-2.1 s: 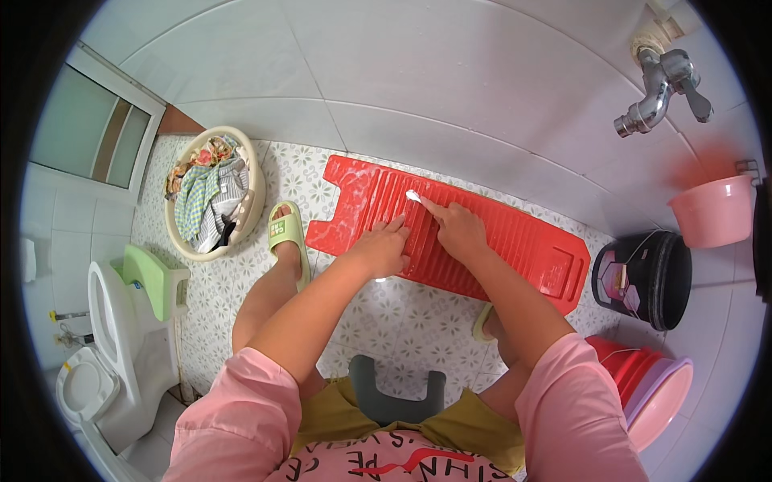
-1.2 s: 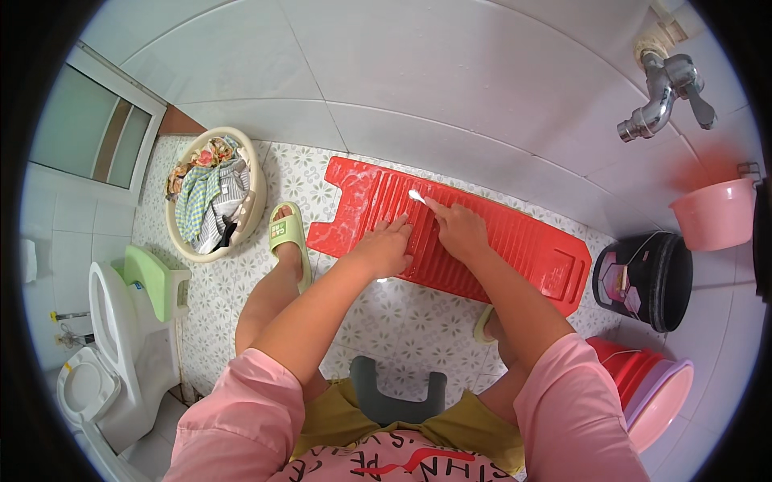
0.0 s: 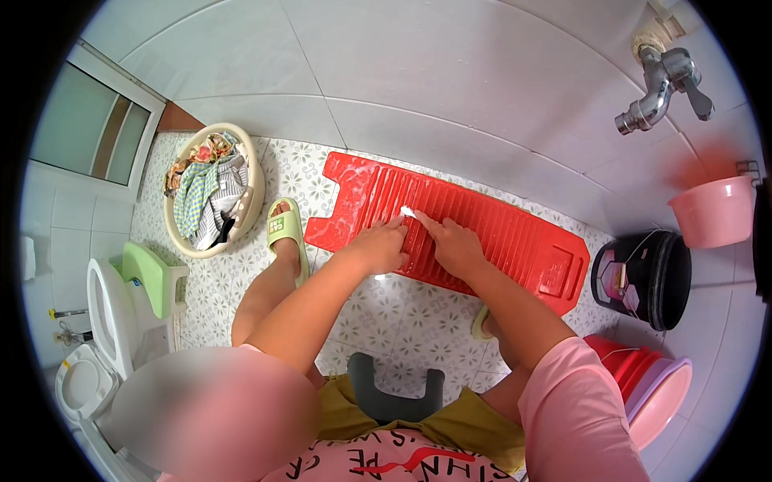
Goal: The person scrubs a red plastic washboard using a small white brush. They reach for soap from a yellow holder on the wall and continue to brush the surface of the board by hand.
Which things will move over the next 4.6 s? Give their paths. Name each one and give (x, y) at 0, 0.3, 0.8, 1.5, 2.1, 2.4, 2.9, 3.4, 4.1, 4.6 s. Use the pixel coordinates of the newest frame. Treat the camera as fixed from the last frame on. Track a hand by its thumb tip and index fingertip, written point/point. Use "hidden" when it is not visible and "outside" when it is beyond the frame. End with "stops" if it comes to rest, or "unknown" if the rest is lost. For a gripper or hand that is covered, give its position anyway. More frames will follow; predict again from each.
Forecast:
small white toothbrush with pink handle: (417, 217) (425, 204) (426, 197) (419, 212) (418, 218) (422, 208) (422, 205) (425, 199) (425, 191) (422, 204)
right hand: (440, 239)/(419, 211) (445, 227)/(428, 194) (446, 226)/(430, 196) (443, 236)/(428, 212) (440, 242)/(420, 216) (443, 232)/(423, 207) (444, 230)/(424, 206) (446, 224)/(426, 197) (443, 216)/(426, 189) (441, 229)/(422, 204)

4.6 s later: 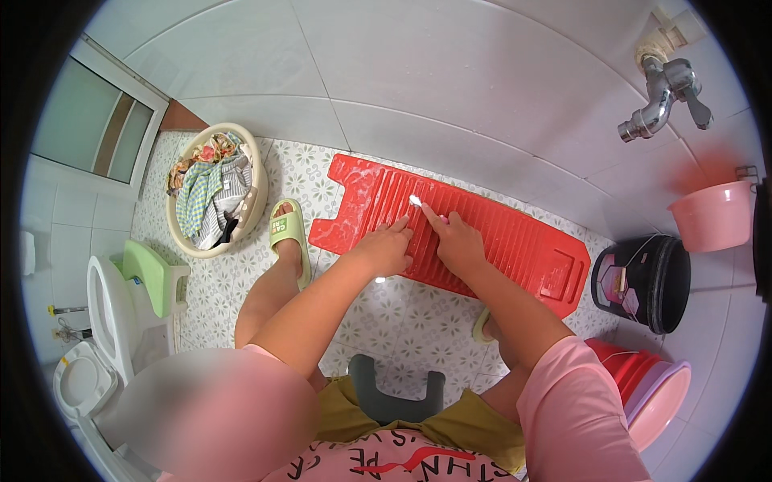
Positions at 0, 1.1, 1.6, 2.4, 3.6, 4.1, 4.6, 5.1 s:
small white toothbrush with pink handle: (426, 207) (421, 219) (421, 220) (427, 207) (425, 209) (425, 205) (422, 219) (420, 225)
left hand: (408, 261)/(407, 235) (404, 273)/(404, 241) (401, 284)/(401, 258) (406, 278)/(403, 245) (407, 275)/(403, 240) unknown
right hand: (444, 232)/(426, 207) (439, 244)/(422, 217) (443, 245)/(420, 217) (444, 235)/(427, 205) (441, 239)/(425, 204) (440, 232)/(425, 202) (437, 241)/(421, 214) (441, 248)/(422, 220)

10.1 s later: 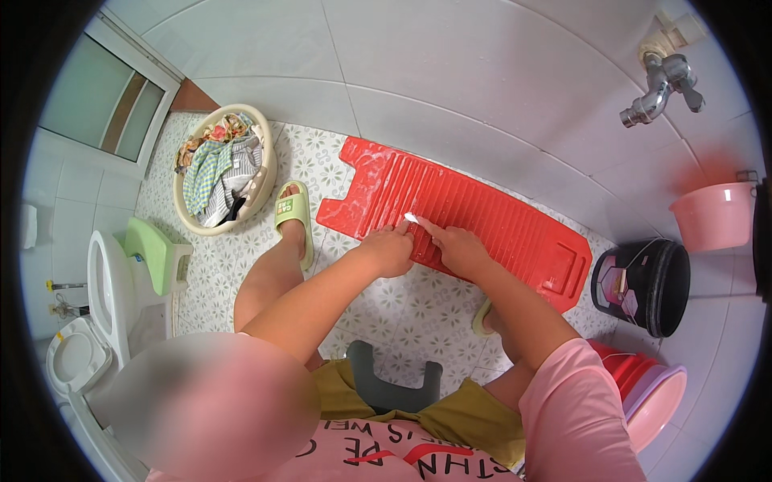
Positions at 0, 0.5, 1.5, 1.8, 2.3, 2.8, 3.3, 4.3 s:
left hand: (408, 265)/(405, 236) (407, 265)/(404, 236) (402, 281)/(402, 241) (400, 284)/(400, 245) (404, 283)/(400, 246) (404, 283)/(400, 247) (402, 286)/(398, 250) (401, 288)/(397, 255)

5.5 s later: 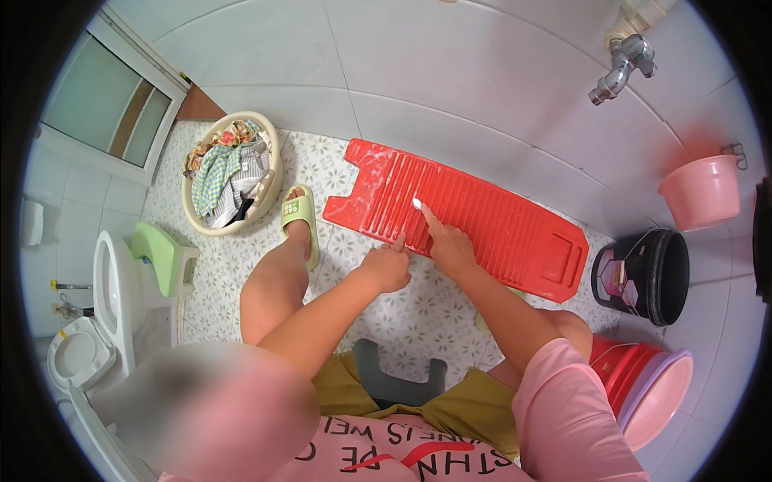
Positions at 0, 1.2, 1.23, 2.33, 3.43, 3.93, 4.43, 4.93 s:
small white toothbrush with pink handle: (426, 212) (419, 225) (418, 228) (414, 244) (410, 244) (411, 250) (413, 248) (417, 241)
right hand: (435, 241)/(423, 206) (433, 249)/(418, 219) (432, 252)/(417, 222) (427, 266)/(413, 238) (427, 263)/(409, 240) (428, 269)/(409, 247) (431, 264)/(411, 244) (433, 259)/(415, 237)

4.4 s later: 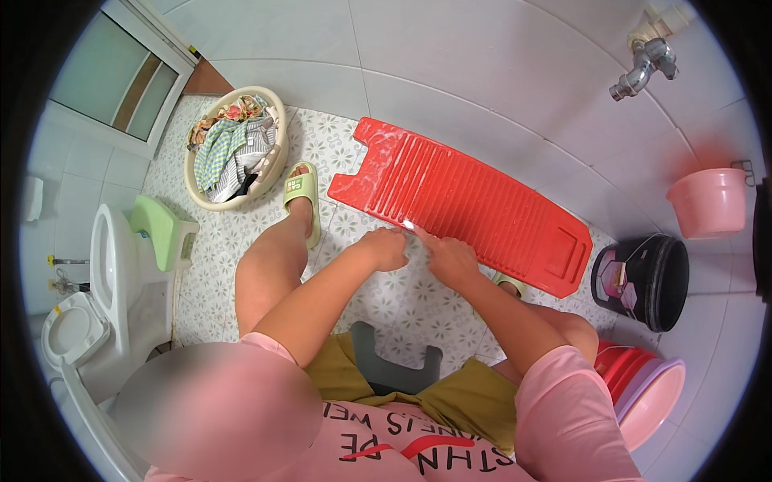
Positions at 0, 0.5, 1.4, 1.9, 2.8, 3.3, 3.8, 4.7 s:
small white toothbrush with pink handle: (419, 231) (423, 224) (421, 229) (420, 230) (422, 220) (423, 218) (426, 210) (429, 202)
left hand: (403, 262)/(395, 247) (404, 262)/(396, 248) (406, 264)/(400, 248) (410, 268)/(405, 248) (411, 262)/(411, 233) (411, 264)/(409, 234) (408, 262)/(406, 233) (407, 247)/(408, 222)
right hand: (436, 249)/(416, 227) (438, 244)/(421, 220) (437, 250)/(421, 224) (438, 253)/(417, 221) (442, 247)/(421, 217) (440, 243)/(422, 212) (442, 236)/(425, 206) (440, 230)/(427, 198)

